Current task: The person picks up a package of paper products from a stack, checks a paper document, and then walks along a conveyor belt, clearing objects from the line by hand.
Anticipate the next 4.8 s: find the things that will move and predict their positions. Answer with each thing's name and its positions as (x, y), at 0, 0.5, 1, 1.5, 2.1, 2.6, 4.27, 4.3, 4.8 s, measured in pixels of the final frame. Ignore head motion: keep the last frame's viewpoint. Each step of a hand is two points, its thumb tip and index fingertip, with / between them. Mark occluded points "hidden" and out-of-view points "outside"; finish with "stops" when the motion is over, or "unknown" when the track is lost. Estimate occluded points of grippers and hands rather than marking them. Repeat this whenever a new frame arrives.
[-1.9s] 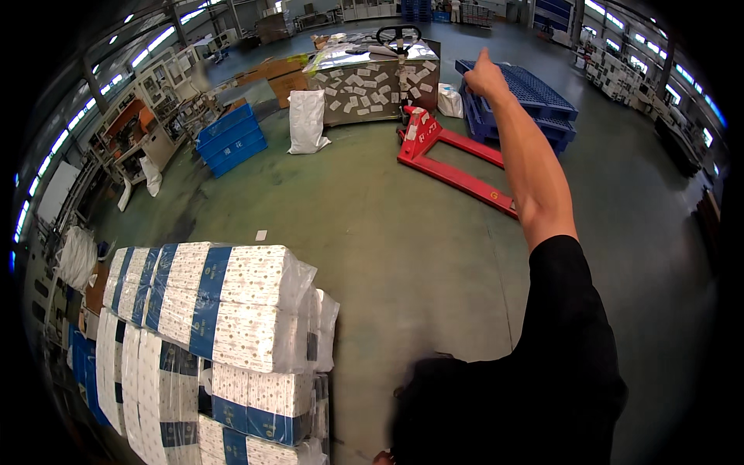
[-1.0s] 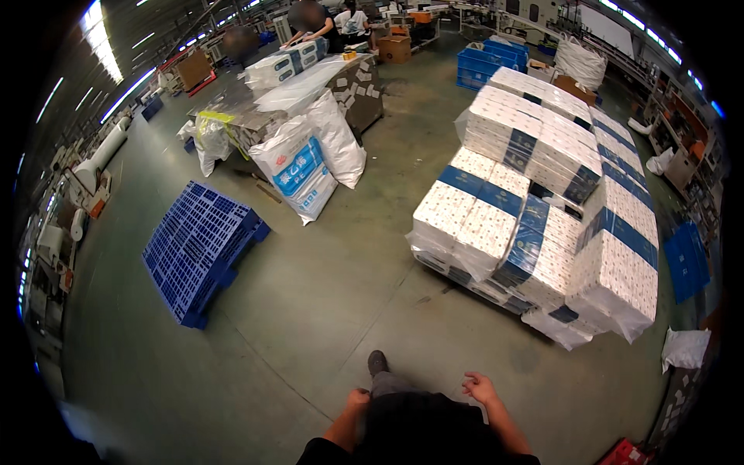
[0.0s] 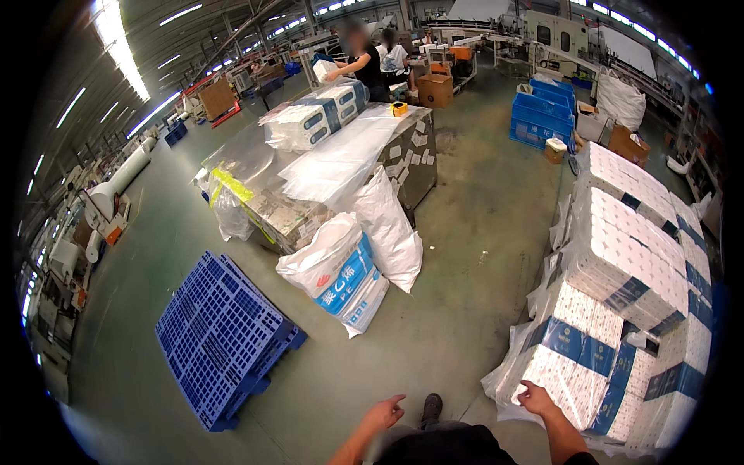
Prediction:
left hand: (403, 412)/(404, 396) (345, 252)/(335, 249) (444, 196)/(444, 193) (462, 154)/(459, 154) (449, 115)/(446, 115) (439, 117)/(434, 119) (417, 131)/(419, 135) (414, 130)/(416, 133) (433, 102)/(432, 105)
right hand: (519, 398)/(522, 383) (560, 227)/(567, 212) (518, 275)/(519, 278) (511, 162)/(510, 163) (520, 167)/(522, 168) (508, 132)/(507, 133) (459, 108)/(459, 110) (462, 110)/(462, 112) (479, 103)/(478, 104)

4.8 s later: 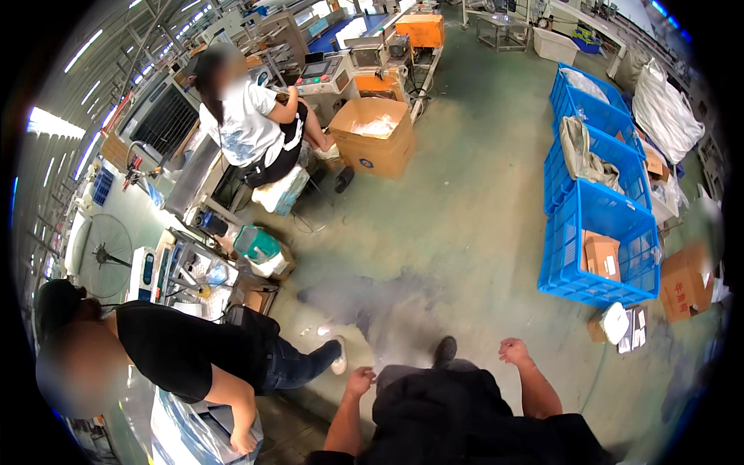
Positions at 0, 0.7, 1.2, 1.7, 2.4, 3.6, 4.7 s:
left hand: (371, 374)/(371, 370) (406, 251)/(406, 252) (428, 172)/(426, 175) (447, 131)/(446, 133) (477, 62)/(476, 65) (530, 43)/(529, 45) (598, 51)/(597, 52)
right hand: (503, 348)/(500, 346) (529, 244)/(527, 246) (520, 199)/(519, 204) (520, 92)/(519, 94) (528, 99)/(527, 100) (561, 63)/(559, 63) (612, 70)/(611, 71)

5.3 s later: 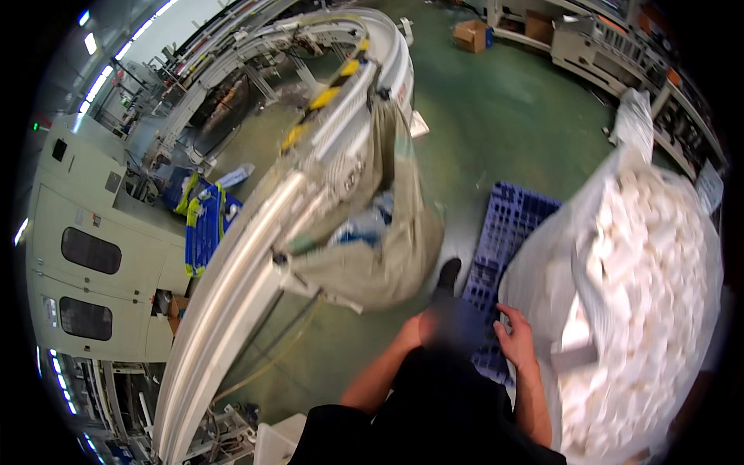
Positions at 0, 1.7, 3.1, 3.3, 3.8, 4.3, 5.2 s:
small white paper roll: hidden hidden (299, 32) (298, 32) (308, 3) (299, 6) (276, 12)
left hand: (434, 324)/(433, 317) (419, 5)/(418, 5) (301, 31)/(294, 36) (302, 31)/(296, 35) outside/(310, 2) (304, 8)/(299, 10) (279, 9)/(272, 13)
right hand: (500, 325)/(503, 307) (488, 52)/(489, 54) (303, 27)/(297, 33) (302, 26)/(296, 34) (296, 13)/(290, 17) (301, 1)/(293, 7) (275, 12)/(274, 16)

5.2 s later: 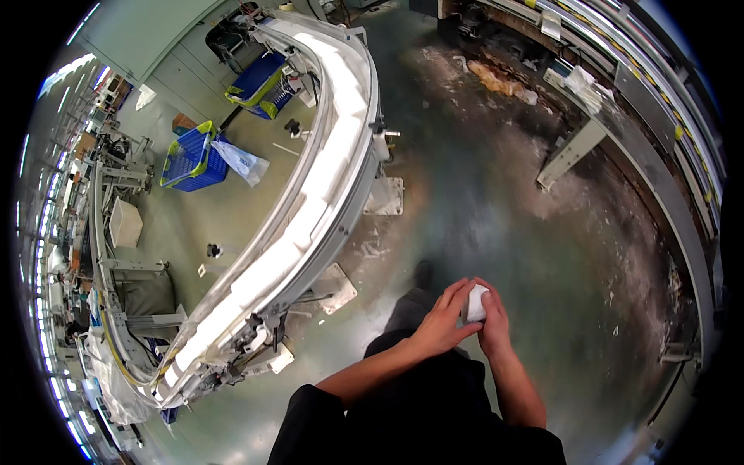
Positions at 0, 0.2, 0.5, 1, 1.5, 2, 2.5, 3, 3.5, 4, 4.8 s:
small white paper roll: (477, 303) (504, 242) (529, 162) (497, 47) (446, 5) outside outside outside (353, 25) (356, 29) (362, 18)
small white paper roll: hidden hidden hidden (324, 59) (324, 59) (324, 59) (324, 59) (324, 59) (324, 59) (332, 49) (356, 18)
left hand: (478, 325)/(473, 282) (503, 255)/(506, 218) (524, 169)/(534, 134) (499, 53)/(493, 29) (450, 6)/outside (382, 4)/(374, 2) outside (340, 12)/(339, 15) (329, 58)/(321, 60) (332, 49)/(330, 54) (356, 17)/(355, 25)
right hand: (490, 292)/(478, 280) (517, 232)/(503, 226) (540, 150)/(519, 149) (496, 42)/(483, 46) (441, 4)/(434, 7) outside outside outside (351, 24)/(354, 28) (353, 28)/(358, 33) (359, 17)/(364, 20)

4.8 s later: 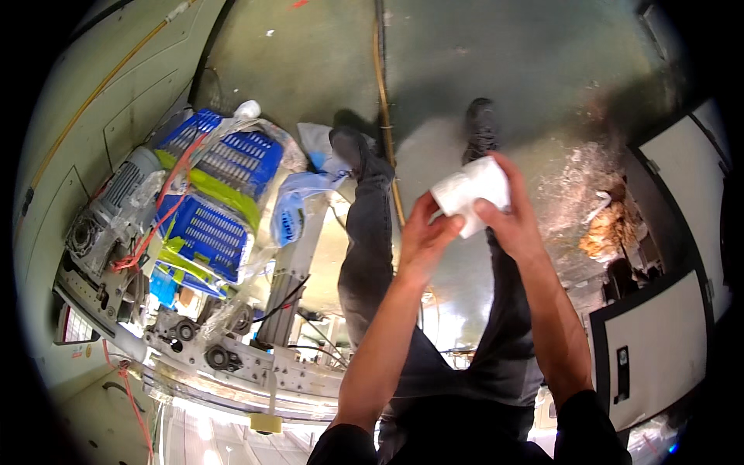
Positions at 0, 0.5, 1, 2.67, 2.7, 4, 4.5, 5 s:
small white paper roll: (488, 184) (407, 160) (366, 184) hidden hidden hidden hidden hidden
small white paper roll: (458, 201) (389, 170) (353, 193) hidden hidden hidden hidden hidden
left hand: (461, 222)/(441, 188) (384, 173)/(380, 171) (261, 114)/(240, 109) (375, 337)/(376, 333) (383, 340)/(383, 337) (389, 317)/(393, 313) (341, 317)/(346, 311) (339, 269)/(341, 252)
right hand: (476, 204)/(493, 162) (393, 184)/(415, 144) (357, 211)/(367, 168) (338, 323)/(339, 302) (358, 321)/(363, 302) (572, 352)/(565, 343) (536, 393)/(535, 378) (685, 248)/(677, 226)

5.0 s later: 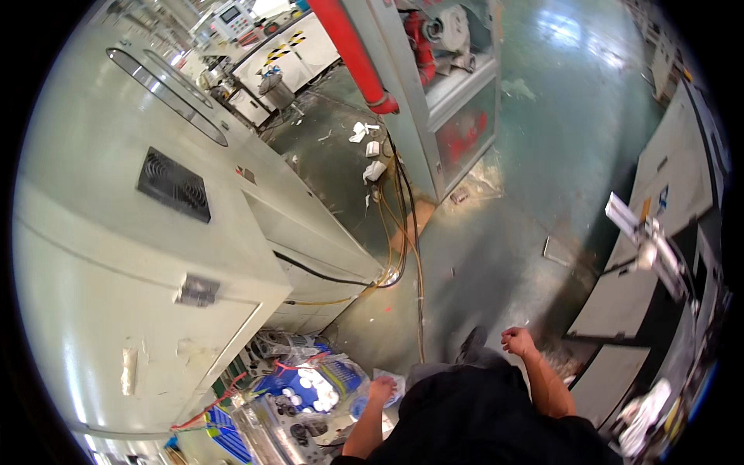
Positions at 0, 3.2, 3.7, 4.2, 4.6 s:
left hand: (391, 383)/(393, 381) (479, 25)/(480, 28) (490, 28)/(491, 31) (517, 33)/(519, 36) (549, 48)/(549, 50)
right hand: (506, 338)/(503, 336) (524, 32)/(525, 32) (479, 13)/(480, 14) (459, 11)/(457, 14) (488, 24)/(488, 27)

